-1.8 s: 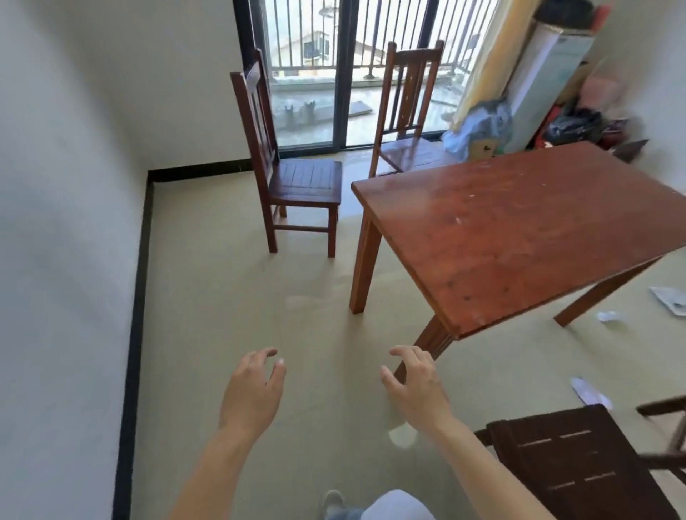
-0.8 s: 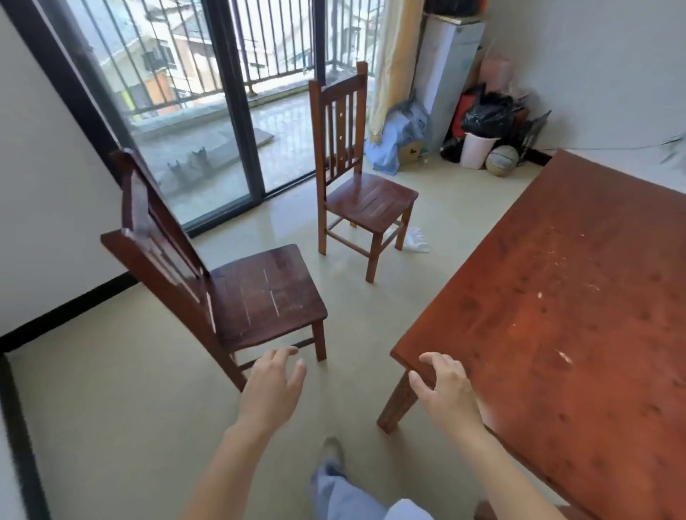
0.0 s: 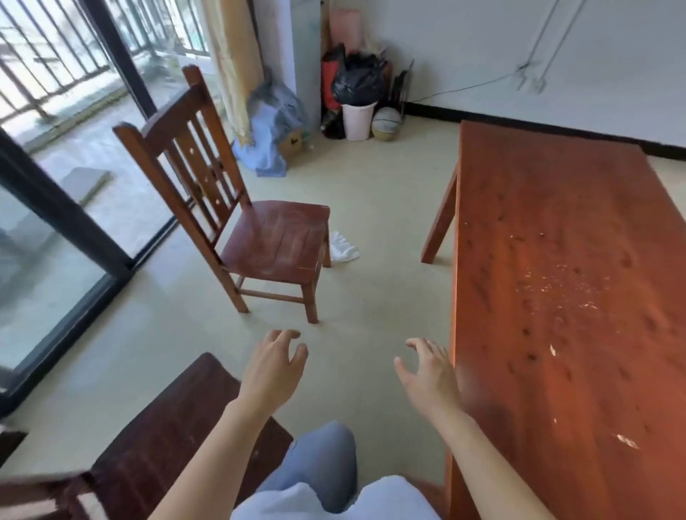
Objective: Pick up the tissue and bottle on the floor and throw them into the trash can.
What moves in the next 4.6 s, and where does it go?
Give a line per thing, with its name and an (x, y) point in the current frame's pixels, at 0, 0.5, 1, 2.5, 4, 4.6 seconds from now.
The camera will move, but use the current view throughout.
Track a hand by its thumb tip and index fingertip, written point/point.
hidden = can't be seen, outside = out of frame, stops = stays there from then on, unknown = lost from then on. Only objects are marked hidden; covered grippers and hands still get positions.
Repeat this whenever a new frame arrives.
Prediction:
large crumpled white tissue: (342, 249) (342, 249) (342, 249) (335, 243) (439, 69) (519, 66)
left hand: (303, 340)/(299, 330) (320, 207)/(319, 206) (341, 154)/(341, 159) (343, 243)/(346, 240) (443, 65)/(443, 68) (522, 63)/(523, 66)
right hand: (399, 358)/(406, 344) (390, 235)/(398, 230) (390, 165)/(396, 163) (381, 251)/(385, 244) (471, 89)/(482, 90) (529, 90)/(540, 96)

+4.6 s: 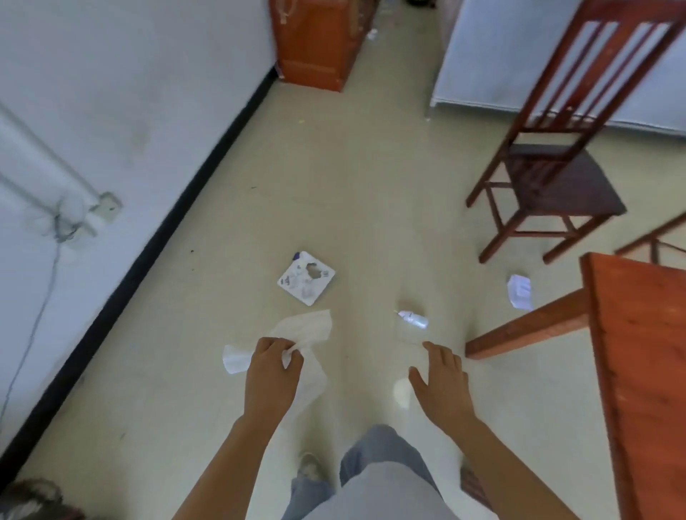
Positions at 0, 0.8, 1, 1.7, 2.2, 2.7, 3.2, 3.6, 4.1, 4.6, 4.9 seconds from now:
large crumpled white tissue: (287, 352) (382, 253) (376, 270) (388, 269) (467, 189) (567, 133) (666, 109) outside outside outside outside
small white drink bottle with straw: (414, 318) (414, 318) (414, 318) (431, 298) (517, 230) (611, 175) outside outside outside outside outside
left hand: (294, 351)/(294, 346) (385, 255)/(386, 252) (381, 273)/(382, 271) (387, 269)/(390, 267) (465, 187)/(471, 184) (564, 131)/(572, 128) (666, 105)/(676, 104) outside outside outside outside
right hand: (413, 366)/(425, 342) (427, 292)/(435, 287) (414, 306)/(422, 301) (428, 300)/(437, 295) (508, 233)/(523, 231) (601, 176)/(618, 179) outside outside outside outside outside

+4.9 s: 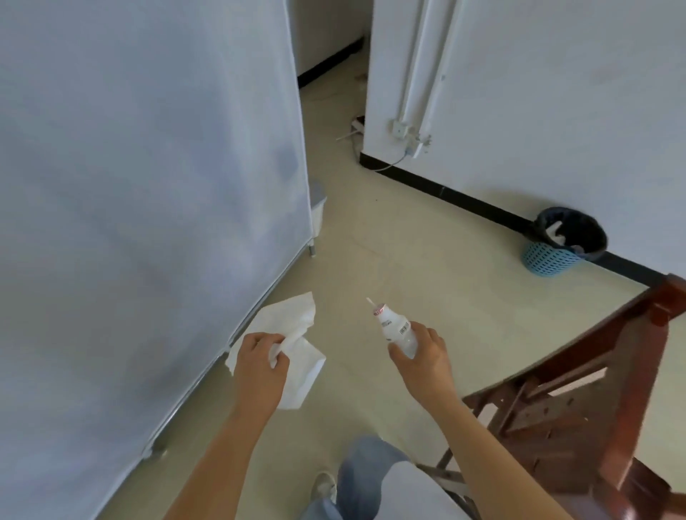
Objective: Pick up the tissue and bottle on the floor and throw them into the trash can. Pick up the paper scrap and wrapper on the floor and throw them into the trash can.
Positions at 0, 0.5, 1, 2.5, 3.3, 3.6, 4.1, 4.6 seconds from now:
large crumpled white tissue: (282, 345) (396, 208) (495, 155) (566, 221) (559, 241) (559, 241) (559, 241) hidden
small white drink bottle with straw: (398, 329) (501, 222) (574, 176) (588, 228) hidden hidden hidden hidden
left hand: (280, 352)/(282, 337) (397, 202)/(403, 195) (499, 134)/(506, 133) (574, 215)/(574, 219) (612, 184)/(614, 191) (644, 151)/(648, 160) (637, 172)/(642, 183) (538, 231)/(538, 247)
right hand: (394, 345)/(408, 326) (493, 232)/(508, 228) (566, 183)/(583, 180) (587, 222)/(587, 230) (625, 194)/(628, 206) (641, 167)/(645, 180) (572, 182)/(567, 195) (445, 223)/(434, 235)

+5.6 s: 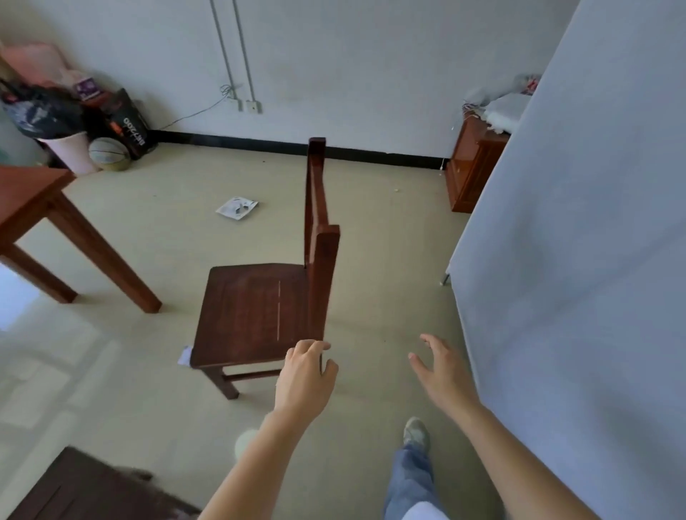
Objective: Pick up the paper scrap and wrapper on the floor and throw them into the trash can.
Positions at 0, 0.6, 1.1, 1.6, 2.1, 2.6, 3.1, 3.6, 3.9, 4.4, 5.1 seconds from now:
torn white and purple wrapper: (237, 208) (237, 208) (237, 208) (237, 208) (237, 208) (237, 208) (237, 208) (226, 213) (191, 242) (183, 278) (185, 273)
white paper scrap with printed text: (185, 356) (185, 356) (185, 356) (185, 356) (185, 356) (185, 356) (185, 356) (185, 356) (185, 356) (185, 356) (194, 326)
left hand: (329, 355)/(328, 339) (394, 202)/(388, 197) (358, 122)/(353, 121) (308, 107)/(301, 108) (244, 116)/(237, 119) (199, 154)/(192, 157) (211, 235)/(204, 238) (206, 254)/(201, 262) (200, 268)/(194, 276) (192, 332)/(186, 344) (198, 316)/(200, 319)
right hand: (411, 351)/(421, 334) (451, 204)/(453, 199) (406, 128)/(408, 124) (345, 99)/(343, 97) (278, 105)/(275, 106) (228, 139)/(227, 139) (235, 211)/(231, 209) (224, 224)/(221, 224) (199, 248)/(192, 253) (203, 286)/(192, 290) (206, 278)/(197, 282)

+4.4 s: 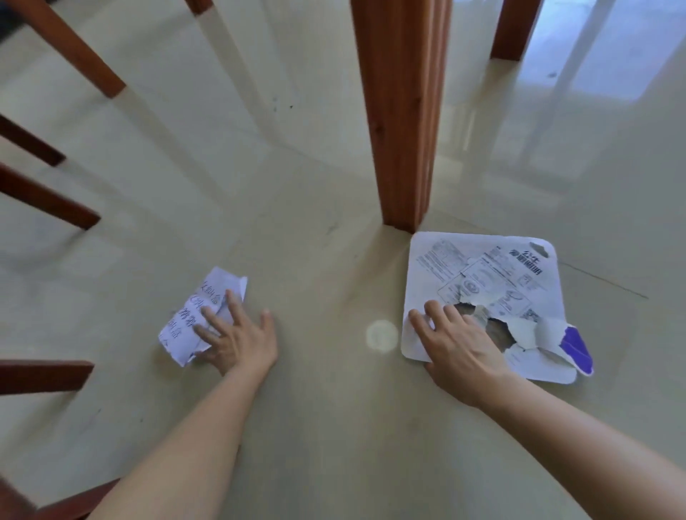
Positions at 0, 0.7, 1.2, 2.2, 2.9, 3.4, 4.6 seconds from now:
torn white and purple wrapper: (489, 305) (511, 311) (634, 391) hidden hidden hidden hidden
white paper scrap with printed text: (200, 315) (288, 317) (301, 322) hidden hidden hidden hidden
left hand: (264, 311)/(228, 292) (305, 332)/(302, 338) (301, 380)/(279, 420) unknown
right hand: (443, 368)/(426, 327) (477, 387)/(458, 350) (671, 451)/(659, 448) unknown

